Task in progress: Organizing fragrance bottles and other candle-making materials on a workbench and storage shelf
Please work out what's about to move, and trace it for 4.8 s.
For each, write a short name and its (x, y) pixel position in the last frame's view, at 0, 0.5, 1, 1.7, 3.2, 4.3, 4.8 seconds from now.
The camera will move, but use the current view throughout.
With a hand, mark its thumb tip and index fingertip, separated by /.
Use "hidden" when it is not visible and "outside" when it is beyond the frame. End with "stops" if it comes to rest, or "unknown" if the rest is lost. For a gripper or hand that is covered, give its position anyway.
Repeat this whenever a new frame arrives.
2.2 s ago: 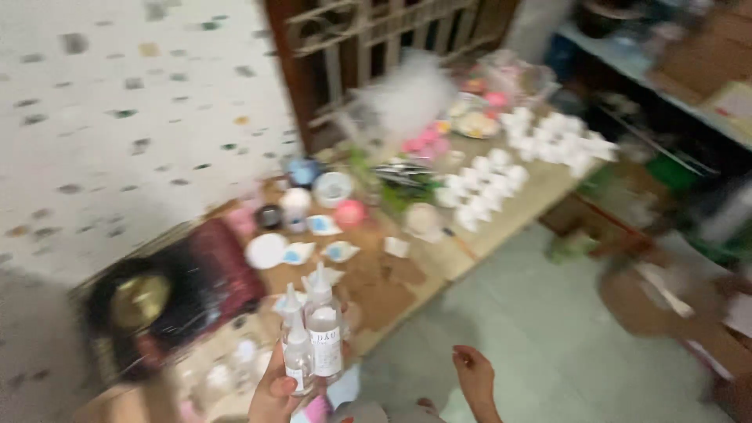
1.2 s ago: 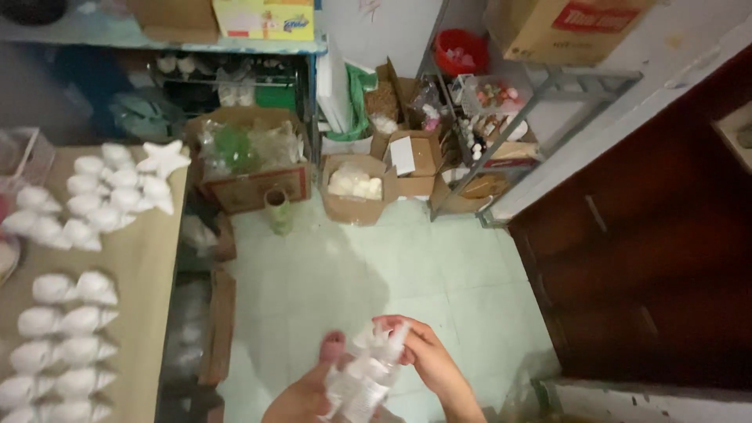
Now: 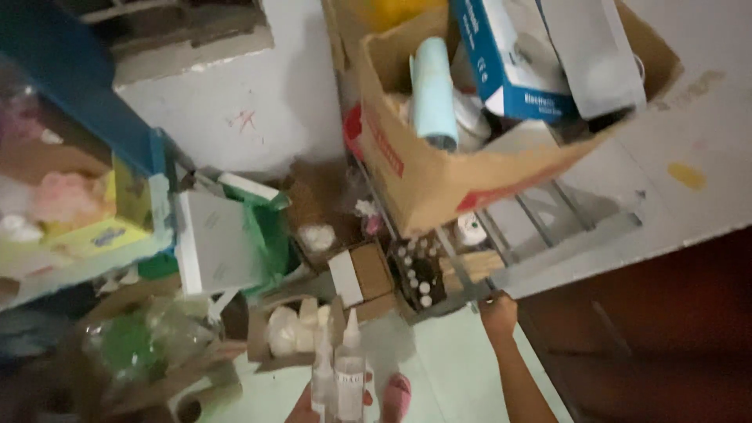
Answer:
large clear labeled squeeze bottle: hidden hidden (372, 341) (408, 350) hidden hidden hidden
small clear labeled squeeze bottle: hidden hidden (350, 343) (362, 333) (391, 306) (350, 322) (361, 327)
small clear squeeze bottle with white nozzle: hidden hidden (350, 321) (355, 314) (373, 296) hidden hidden
right hand: (485, 300)/(488, 298) (449, 268)/(452, 273) (468, 345)/(469, 345) (433, 328)/(430, 329) (431, 368)/(423, 366) (477, 303)/(481, 305) (455, 308)/(450, 301)

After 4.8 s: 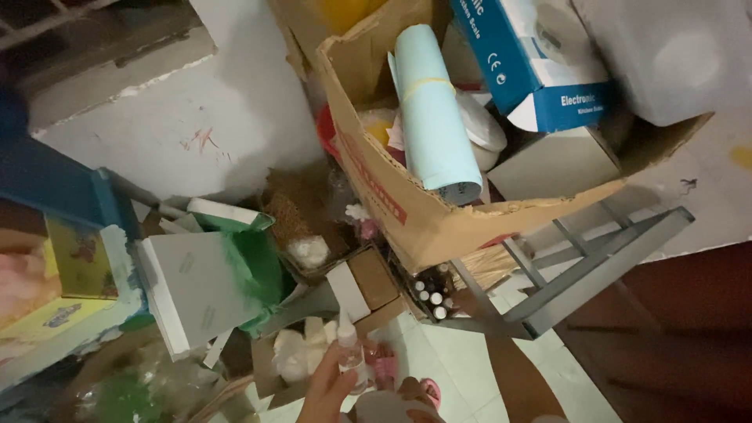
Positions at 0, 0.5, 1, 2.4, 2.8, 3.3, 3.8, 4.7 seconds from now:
small clear labeled squeeze bottle: (350, 356) (397, 297) (454, 304) hidden hidden hidden hidden hidden
amber fragrance bottle: hidden hidden hidden (439, 181) (439, 181) (439, 181) (439, 181) (432, 163)
left hand: (352, 374)/(353, 340) (402, 320)/(409, 289) (452, 330)/(448, 292) (417, 201)/(431, 208) (410, 183)/(410, 178) (422, 150)/(430, 135) (412, 137)/(420, 136) (411, 159)/(418, 156)
right hand: (458, 304)/(452, 297) (564, 277)/(569, 277) (479, 311)/(480, 298) (461, 222)/(465, 214) (429, 187)/(437, 187) (436, 168)/(437, 163) (444, 166)/(443, 161) (442, 144)/(449, 141)

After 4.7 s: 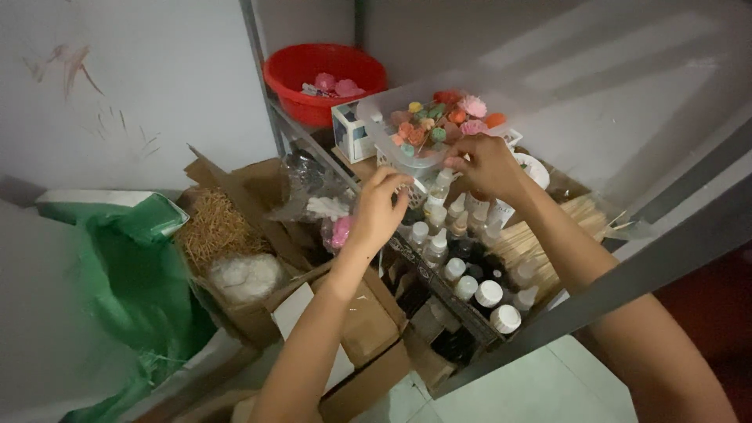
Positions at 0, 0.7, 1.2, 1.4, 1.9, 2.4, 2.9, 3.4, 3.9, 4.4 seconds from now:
large clear labeled squeeze bottle: (498, 216) (498, 216) (498, 216) (498, 216) (498, 216) (498, 216) (484, 191) (478, 203) (480, 204) (493, 180)
amber fragrance bottle: (438, 194) (445, 195) (450, 196) (450, 196) (458, 198) (467, 200) (465, 179) stops
left hand: (403, 191)/(413, 185) (429, 203)/(435, 196) (430, 204)/(435, 194) (428, 203)/(434, 194) (425, 199)/(436, 187) (423, 200)/(431, 192) (419, 195)/(428, 191) (417, 197)/(422, 192) (423, 196)/(426, 192) (442, 211)/(431, 206)
right hand: (447, 165)/(455, 161) (447, 195)/(455, 194) (465, 172)/(468, 170) (465, 177)/(462, 174) (468, 198)/(472, 193) (480, 170)/(481, 166) (476, 208)/(483, 202) (485, 192)/(490, 192) (485, 199)/(492, 197) (479, 216)/(482, 214)

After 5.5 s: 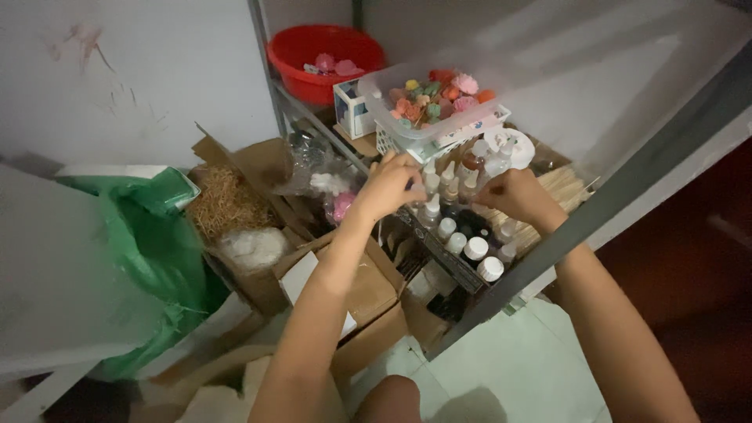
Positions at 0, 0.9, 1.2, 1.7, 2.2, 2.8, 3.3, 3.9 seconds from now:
small frosted-cap bottle of pale yellow oil: (455, 243) (455, 243) (455, 243) (455, 243) (455, 243) (457, 224) stops
left hand: (428, 194)/(417, 186) (424, 187)/(414, 179) (426, 185)/(425, 171) (427, 179)/(429, 166) (441, 218)/(445, 199) (448, 200)/(432, 195) (445, 197)/(435, 192) (441, 200)/(437, 192)
right hand: (479, 201)/(481, 200) (476, 200)/(482, 201) (472, 198)/(477, 199) (471, 200)/(476, 201) (582, 231)/(586, 222) (461, 224)/(460, 215) (475, 220)/(465, 204) (471, 216)/(462, 202)

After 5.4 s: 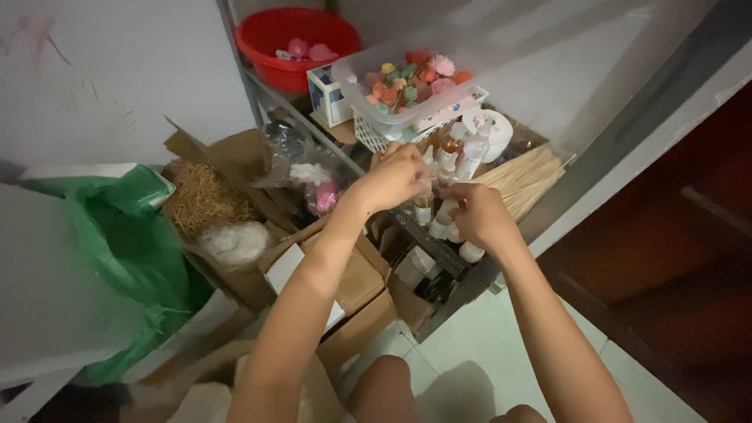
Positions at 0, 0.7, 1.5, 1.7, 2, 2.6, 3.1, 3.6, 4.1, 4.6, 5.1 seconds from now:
small nozzle bottle of yellowish oil: (423, 206) (406, 209) (394, 265) (389, 291) (377, 336) (325, 370) (324, 370) (323, 372) (320, 373) (345, 390) (336, 400)
small frosted-cap bottle of pale yellow oil: (443, 217) (440, 205) (424, 237) (424, 265) (395, 313) (337, 343) (337, 343) (337, 346) (335, 347) (366, 382) (357, 391)
small clear round-capped labeled bottle: (390, 190) (390, 190) (390, 190) (390, 190) (390, 190) (399, 190) (395, 183) (398, 183) (394, 183) (341, 314) (334, 340)
small clear dropper bottle with white label: hidden hidden (401, 204) (401, 204) (401, 204) (401, 204) (401, 204) (401, 204) (401, 204) (401, 204) (415, 212)
left hand: (426, 181)/(420, 184) (402, 174)/(400, 173) (437, 271)/(414, 244) (430, 297)/(408, 267) (405, 332)/(394, 313) (353, 363)/(346, 348) (352, 364)/(343, 348) (352, 367)/(341, 349) (350, 364)/(338, 348) (369, 401)/(378, 378) (353, 386)/(362, 352)
right hand: (454, 216)/(444, 199) (450, 202)/(444, 183) (444, 220)/(432, 200) (436, 257)/(423, 242) (434, 217)/(429, 203) (421, 185)/(424, 178) (432, 180)/(414, 170) (439, 181)/(416, 168) (434, 184)/(414, 168) (387, 303)/(359, 298) (424, 201)/(430, 192)

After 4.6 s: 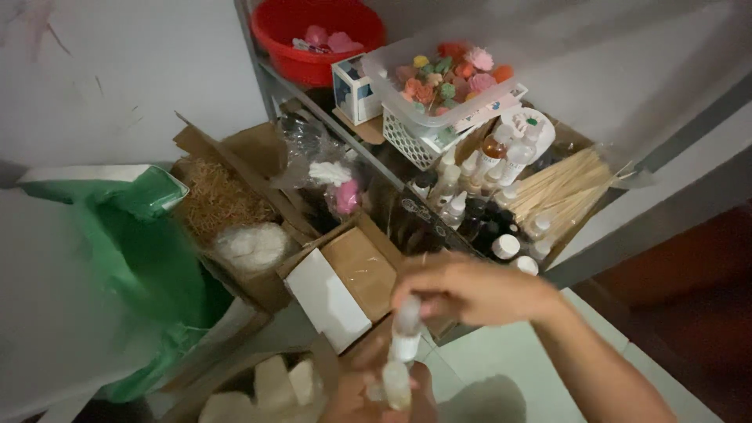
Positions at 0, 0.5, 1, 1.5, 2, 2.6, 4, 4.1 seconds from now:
small nozzle bottle of yellowish oil: (376, 392) (361, 399) (350, 398) (339, 402) (331, 401) (324, 409) stops
small frosted-cap bottle of pale yellow oil: (397, 385) (383, 391) (369, 389) (359, 392) (350, 389) (342, 392) stops
small clear round-capped labeled bottle: (407, 330) (374, 344) (366, 342) (357, 347) (351, 346) (342, 351) stops
small clear dropper bottle with white label: (454, 210) (456, 211) (454, 202) (437, 205) (426, 206) stops
left hand: (403, 406)/(412, 382) (381, 387)/(389, 352) (376, 399)/(380, 372) (357, 389)/(365, 364) (361, 410)/(363, 377) (346, 402)/(348, 364) (352, 414)/(353, 390) (353, 416)/(356, 392)
right hand: (430, 309)/(400, 302) (460, 198)/(466, 188) (469, 178)/(470, 173) (433, 189)/(440, 194) (442, 191)/(443, 183) (439, 174)/(451, 175) (454, 174)/(443, 175) (452, 177)/(446, 175)

